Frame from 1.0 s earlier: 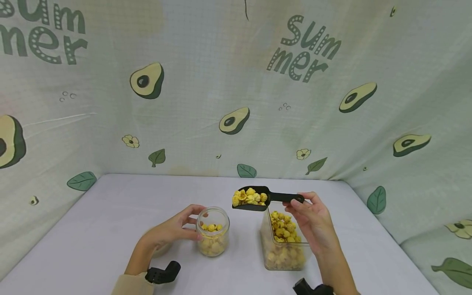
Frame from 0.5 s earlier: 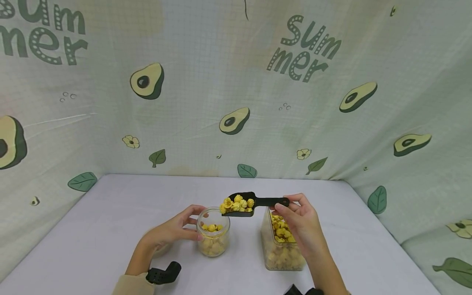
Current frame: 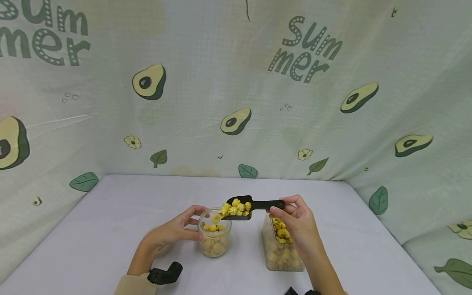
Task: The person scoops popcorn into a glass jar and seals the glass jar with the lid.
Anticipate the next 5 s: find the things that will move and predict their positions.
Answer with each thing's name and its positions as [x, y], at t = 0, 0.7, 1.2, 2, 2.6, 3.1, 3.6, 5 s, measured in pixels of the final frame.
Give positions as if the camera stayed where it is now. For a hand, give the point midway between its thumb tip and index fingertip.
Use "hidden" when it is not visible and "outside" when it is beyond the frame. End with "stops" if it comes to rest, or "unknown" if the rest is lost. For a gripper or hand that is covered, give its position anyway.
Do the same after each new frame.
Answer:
black plastic scoop: [249, 206] [247, 208] [255, 203] [311, 196] [312, 202] [315, 205] [314, 207] [303, 209]
left hand: [207, 225] [206, 226] [206, 226] [207, 227] [208, 227] [205, 217] [233, 214] [277, 234]
right hand: [279, 208] [276, 208] [285, 206] [347, 193] [337, 193] [335, 194] [332, 195] [311, 201]

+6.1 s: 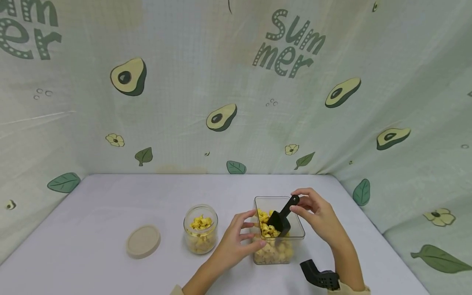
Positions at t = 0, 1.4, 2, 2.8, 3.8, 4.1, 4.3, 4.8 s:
right hand: [294, 204] [285, 213] [290, 208] [287, 213] [300, 217] [304, 218] [307, 217] [311, 214]

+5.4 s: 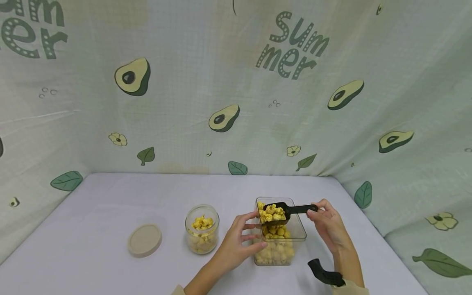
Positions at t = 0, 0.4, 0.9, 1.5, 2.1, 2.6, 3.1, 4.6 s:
black plastic scoop: [287, 211] [287, 209] [286, 208] [291, 207] [299, 203] [301, 199] [301, 196] [277, 189]
left hand: [265, 229] [264, 229] [264, 229] [265, 230] [264, 230] [264, 230] [262, 227] [205, 205]
right hand: [315, 214] [316, 212] [317, 210] [321, 210] [328, 206] [332, 203] [332, 201] [310, 196]

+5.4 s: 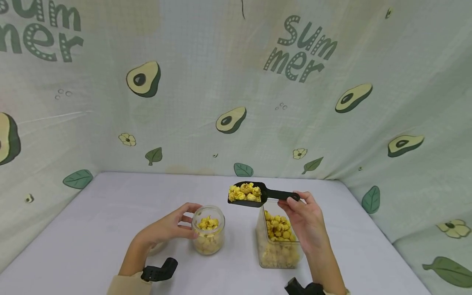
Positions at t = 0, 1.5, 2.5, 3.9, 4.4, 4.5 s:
black plastic scoop: [262, 193] [241, 205] [241, 207] [286, 191] [299, 191] [300, 191]
right hand: [294, 200] [268, 207] [267, 208] [323, 194] [338, 193] [338, 193]

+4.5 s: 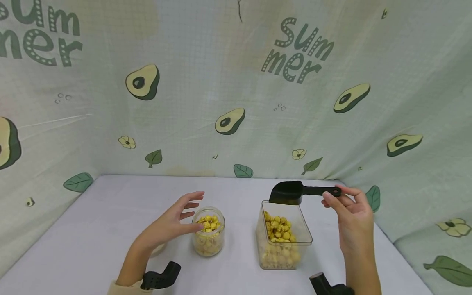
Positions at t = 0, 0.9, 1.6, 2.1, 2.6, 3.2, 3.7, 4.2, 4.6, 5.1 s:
black plastic scoop: [299, 192] [307, 198] [296, 208] [293, 211] [291, 213] [286, 213] [284, 219] [282, 222] [284, 218] [281, 218]
left hand: [204, 212] [258, 227] [271, 235] stops
right hand: [336, 193] [335, 192] [306, 196] [300, 200] [305, 202] [301, 203] [299, 210] [294, 219] [301, 215] [301, 218]

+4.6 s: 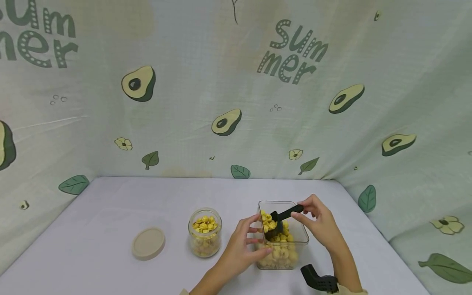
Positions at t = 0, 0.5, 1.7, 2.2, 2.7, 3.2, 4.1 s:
black plastic scoop: [280, 218] [278, 218] [283, 211] [288, 210] [285, 210] [289, 209] [296, 203]
right hand: [297, 215] [297, 218] [309, 212] [315, 211] [312, 211] [315, 211] [324, 207]

